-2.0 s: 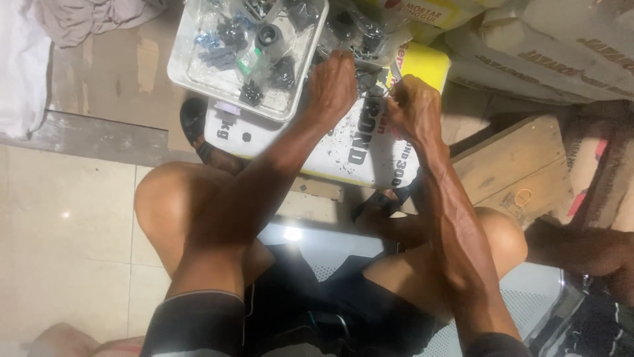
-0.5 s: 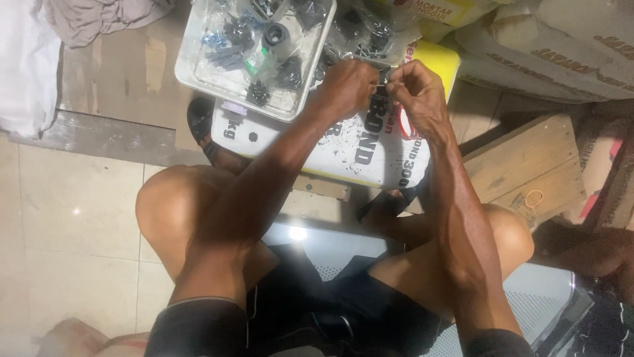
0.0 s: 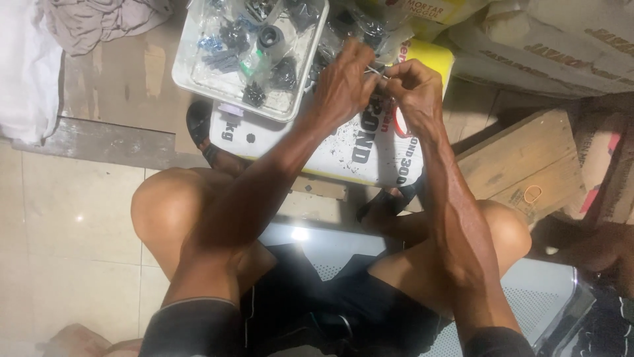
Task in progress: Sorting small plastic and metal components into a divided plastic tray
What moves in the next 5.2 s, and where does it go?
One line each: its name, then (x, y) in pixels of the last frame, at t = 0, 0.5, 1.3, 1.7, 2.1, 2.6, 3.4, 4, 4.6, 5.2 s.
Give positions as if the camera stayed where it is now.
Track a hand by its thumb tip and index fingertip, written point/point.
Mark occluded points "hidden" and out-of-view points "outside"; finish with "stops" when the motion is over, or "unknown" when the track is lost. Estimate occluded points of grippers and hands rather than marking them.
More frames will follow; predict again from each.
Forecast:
small silver metal pins: (377, 73) (381, 94) hidden hidden hidden (400, 80) (402, 73) (388, 85) (379, 83) (366, 81)
left hand: (379, 72)/(372, 60) (374, 78)/(374, 78) (340, 64)/(345, 79) (347, 60)/(349, 66) (370, 82)/(377, 89) (385, 78)/(387, 77) (395, 59)/(392, 64) (369, 93)/(367, 98) (349, 55)/(352, 64) (356, 69)/(365, 78)
right hand: (384, 79)/(387, 76) (387, 100)/(383, 97) (395, 101)/(385, 107) (363, 91)/(367, 92) (379, 99)/(380, 92) (415, 88)/(410, 73) (402, 75)/(404, 70) (394, 87)/(393, 85) (376, 82)/(372, 75) (372, 95)/(371, 95)

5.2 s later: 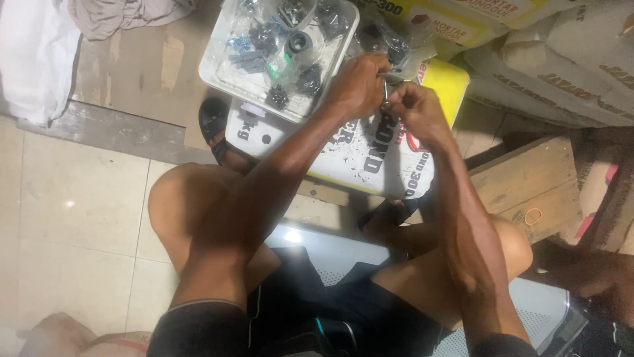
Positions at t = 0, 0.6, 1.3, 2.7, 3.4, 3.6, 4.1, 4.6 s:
small silver metal pins: (386, 92) (422, 92) (408, 92) (382, 92) (395, 91) (397, 101) (405, 104) (413, 107)
left hand: (378, 80)/(386, 89) (385, 87)/(394, 98) (396, 83)/(397, 89) (368, 79)/(368, 97) (382, 95)/(390, 94) (382, 85)/(383, 78) (363, 98)/(370, 90) (363, 99)/(363, 98)
right hand: (390, 106)/(391, 106) (427, 95)/(425, 91) (412, 94)/(413, 96) (386, 95)/(386, 100) (392, 90)/(396, 91) (398, 103)/(400, 103) (402, 132)/(399, 120) (415, 113)/(413, 105)

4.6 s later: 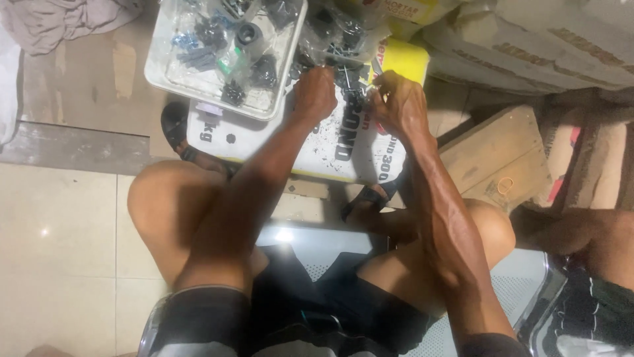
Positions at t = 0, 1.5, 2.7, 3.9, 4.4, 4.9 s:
small silver metal pins: (374, 88) hidden (379, 92) (358, 64) (378, 65) (377, 76)
left hand: (326, 86)/(327, 86) (369, 106)/(370, 112) (332, 96)/(330, 91) (355, 65)/(355, 64) (369, 63)/(366, 66) (376, 67)/(370, 56)
right hand: (377, 94)/(374, 86) (391, 104)/(388, 97) (384, 97)/(384, 94) (361, 74)/(363, 61) (385, 61)/(391, 62) (380, 77)/(386, 74)

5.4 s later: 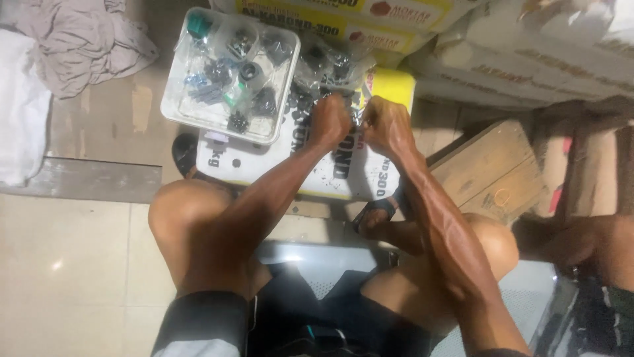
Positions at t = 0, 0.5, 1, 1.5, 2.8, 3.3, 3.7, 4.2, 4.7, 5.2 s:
small silver metal pins: hidden hidden hidden (348, 90) (362, 97) (356, 110) (364, 105) (377, 94) (368, 98) (355, 103)
left hand: (343, 114)/(345, 114) (328, 47)/(333, 46) (323, 62)/(329, 52) (338, 83)/(341, 74) (355, 92)/(353, 98) (332, 102)/(334, 104) (316, 116)/(325, 123) (329, 122)/(328, 109) (342, 109)/(347, 108) (335, 90)/(334, 84)
right hand: (366, 126)/(365, 121) (336, 112)/(333, 115) (326, 101)/(328, 109) (345, 106)/(344, 102) (364, 98)/(370, 102) (361, 113)/(359, 113) (370, 112)/(362, 107) (384, 97)/(381, 98) (373, 101)/(370, 102) (370, 97)/(368, 88)

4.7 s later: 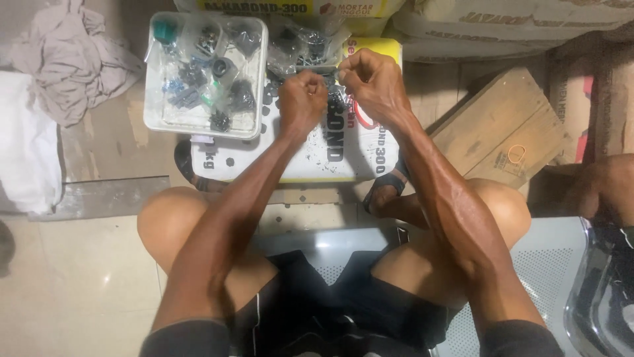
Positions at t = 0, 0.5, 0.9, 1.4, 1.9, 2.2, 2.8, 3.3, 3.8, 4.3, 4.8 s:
small silver metal pins: (339, 70) (328, 79) (327, 74) (330, 75) (324, 76) hidden hidden hidden (306, 78) (313, 72) (321, 65)
left hand: (322, 87)/(326, 86) (307, 68)/(306, 63) (316, 64)/(315, 61) (318, 68)/(320, 66) (312, 76)/(324, 78) (298, 40)/(298, 34) (300, 66)/(300, 52) (310, 83)/(307, 85) (293, 71)/(294, 69) (287, 78)/(289, 70) (313, 65)/(314, 57)
right hand: (345, 72)/(343, 74) (340, 68)/(337, 59) (335, 73)/(327, 68) (337, 76)/(332, 68) (322, 78)/(326, 78) (321, 107)/(308, 103) (322, 83)/(327, 81) (327, 92)/(326, 102) (315, 81)/(314, 77) (319, 87)/(316, 94) (324, 94)/(318, 94)

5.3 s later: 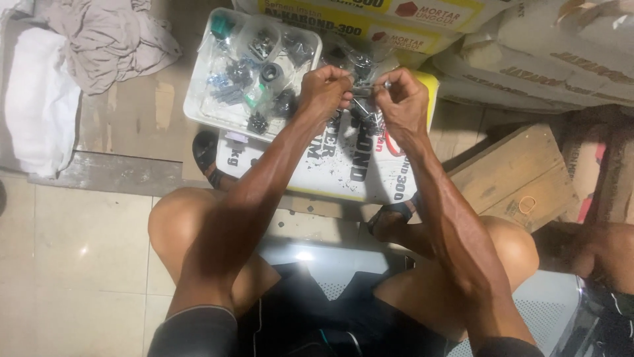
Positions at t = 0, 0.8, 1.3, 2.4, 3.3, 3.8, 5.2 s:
small silver metal pins: (384, 85) (360, 104) (370, 80) hidden (383, 91) (387, 124) (361, 97)
left hand: (351, 81)/(351, 79) (355, 82)/(358, 82) (365, 67)/(364, 75) (346, 75)/(350, 77) (328, 126)/(326, 126) (334, 134)/(333, 137) (359, 102)/(364, 104)
right hand: (380, 85)/(377, 86) (374, 85)/(368, 66) (367, 88)/(359, 71) (355, 108)/(347, 106) (388, 96)/(384, 88) (388, 141)/(384, 121) (361, 97)/(362, 95)

